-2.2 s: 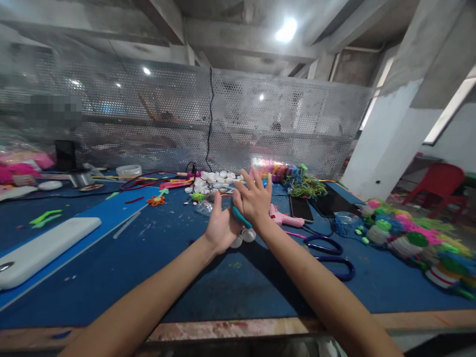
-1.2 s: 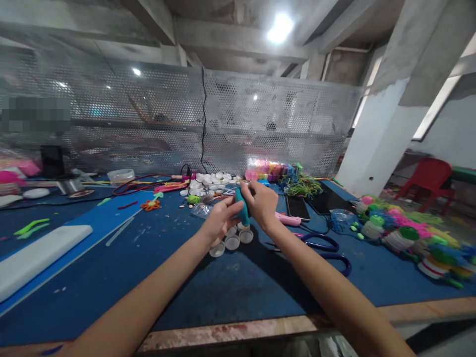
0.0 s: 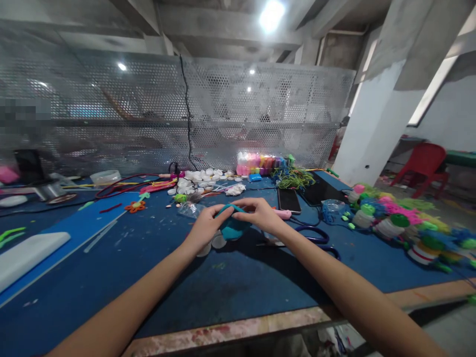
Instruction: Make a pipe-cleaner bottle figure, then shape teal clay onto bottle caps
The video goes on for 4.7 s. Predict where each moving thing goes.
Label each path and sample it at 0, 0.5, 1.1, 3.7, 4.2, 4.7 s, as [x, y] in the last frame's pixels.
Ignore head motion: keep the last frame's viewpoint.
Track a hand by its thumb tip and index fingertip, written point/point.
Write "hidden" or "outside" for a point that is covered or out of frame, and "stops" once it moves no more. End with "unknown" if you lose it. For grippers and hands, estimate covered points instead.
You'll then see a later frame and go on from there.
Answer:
large teal clay lump: [233, 224] [240, 232] [237, 220] hidden hidden hidden
left hand: [236, 208]/[237, 212] [237, 214]/[233, 208] [245, 223]/[240, 216] [183, 185]/[211, 175] [193, 187]/[220, 182] [202, 188]/[228, 183]
right hand: [234, 216]/[228, 207] [236, 216]/[232, 209] [242, 205]/[241, 206] [175, 254]/[178, 209] [172, 281]/[161, 227] [167, 272]/[163, 218]

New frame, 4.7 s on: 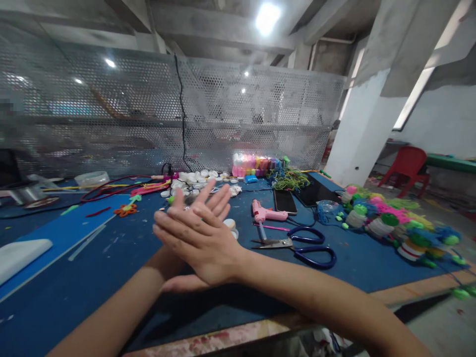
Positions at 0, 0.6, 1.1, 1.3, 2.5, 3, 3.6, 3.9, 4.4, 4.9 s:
large teal clay lump: hidden [239, 242] [253, 267] [252, 269] [214, 213] [213, 216] [213, 218] [185, 201] hidden hidden
pink glue gun: [266, 213] [264, 212] [260, 182] [241, 185] [223, 193] [222, 196] [239, 183] [246, 178] [239, 191] [240, 192]
left hand: [199, 190]/[226, 185] [249, 226]/[250, 233] [267, 253]/[265, 264] [267, 255]/[265, 265] [231, 210]/[226, 207] [230, 211]/[225, 199] [229, 212]/[221, 207] [197, 188]/[191, 189] [218, 187]/[222, 187] [213, 179]/[214, 180]
right hand: [164, 279]/[159, 222] [278, 216]/[272, 210] [261, 190]/[263, 188] [244, 192]/[247, 197] [229, 195]/[231, 207] [228, 200]/[232, 214] [240, 184]/[243, 196] [247, 183]/[251, 191] [248, 201]/[246, 199] [227, 189]/[226, 190]

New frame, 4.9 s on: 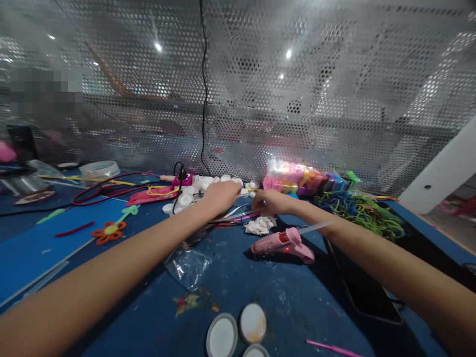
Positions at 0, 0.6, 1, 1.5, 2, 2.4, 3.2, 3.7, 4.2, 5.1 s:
pink sculpting tool: [244, 217] [245, 219] [262, 181] [323, 354] hidden hidden outside stops
left hand: [237, 197]/[239, 196] [237, 220]/[238, 220] [236, 213]/[234, 217] [238, 206]/[236, 210] outside/[334, 295] unknown
right hand: [257, 214]/[255, 216] [254, 218]/[256, 218] [272, 178]/[273, 180] [348, 332]/[344, 336] [313, 356]/[303, 302] outside outside unknown

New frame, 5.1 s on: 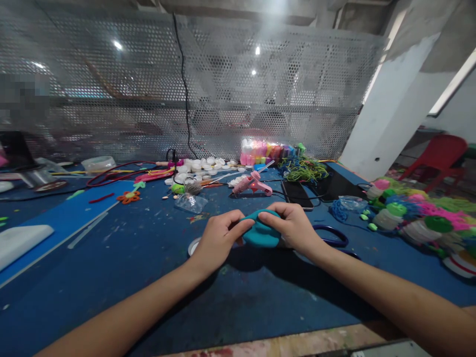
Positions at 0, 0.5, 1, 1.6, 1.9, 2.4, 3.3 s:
large teal clay lump: [261, 230] [263, 210] [299, 185] [269, 209] [296, 182] [297, 193] [301, 198]
small teal clay piece: hidden hidden hidden hidden hidden [249, 211] [259, 221]
left hand: [254, 219]/[243, 237] [239, 203]/[235, 221] [230, 195]/[230, 213] [258, 223]/[254, 229] [250, 213]/[248, 221] [249, 209]/[256, 210] [255, 224]/[265, 221]
right hand: [258, 216]/[262, 224] [270, 198]/[272, 206] [305, 171]/[307, 180] [273, 191]/[274, 202] [304, 166]/[302, 173] [299, 179]/[303, 191] [267, 202]/[254, 222]

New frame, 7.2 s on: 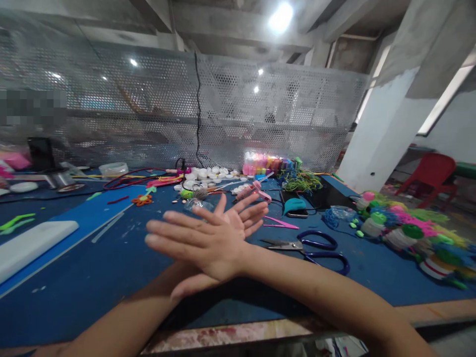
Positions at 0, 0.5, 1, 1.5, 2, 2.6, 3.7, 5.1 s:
small teal clay piece: hidden hidden hidden hidden hidden hidden [236, 217] [226, 196]
stained white bottle cap: hidden hidden hidden [237, 224] [237, 224] [237, 224] [235, 222] [232, 195]
right hand: [168, 297]/[146, 244] [209, 240]/[197, 212] [208, 231]/[195, 199] [232, 200]/[237, 194] [239, 195]/[232, 189] [238, 226]/[234, 222] [235, 223]/[237, 216] [231, 186]/[230, 199]

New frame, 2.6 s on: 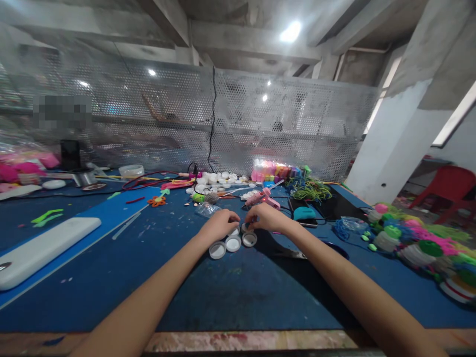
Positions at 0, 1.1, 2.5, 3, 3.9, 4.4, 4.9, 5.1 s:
small teal clay piece: hidden [247, 221] [239, 200] stops
stained white bottle cap: [247, 228] [245, 226] [246, 199] [246, 199] [246, 198] [242, 199] stops
left hand: [237, 224]/[241, 223] [244, 219]/[241, 228] [241, 199]/[236, 196] [247, 204]/[240, 197] [250, 207]/[243, 197] [248, 204]/[241, 196] [252, 209]/[246, 198] [251, 208]/[246, 193]
right hand: [249, 230]/[244, 226] [245, 228]/[248, 220] [246, 191]/[244, 203] [245, 194]/[246, 205] [243, 201]/[249, 205] [246, 195]/[243, 200] [248, 196]/[246, 203] [247, 198]/[247, 201]

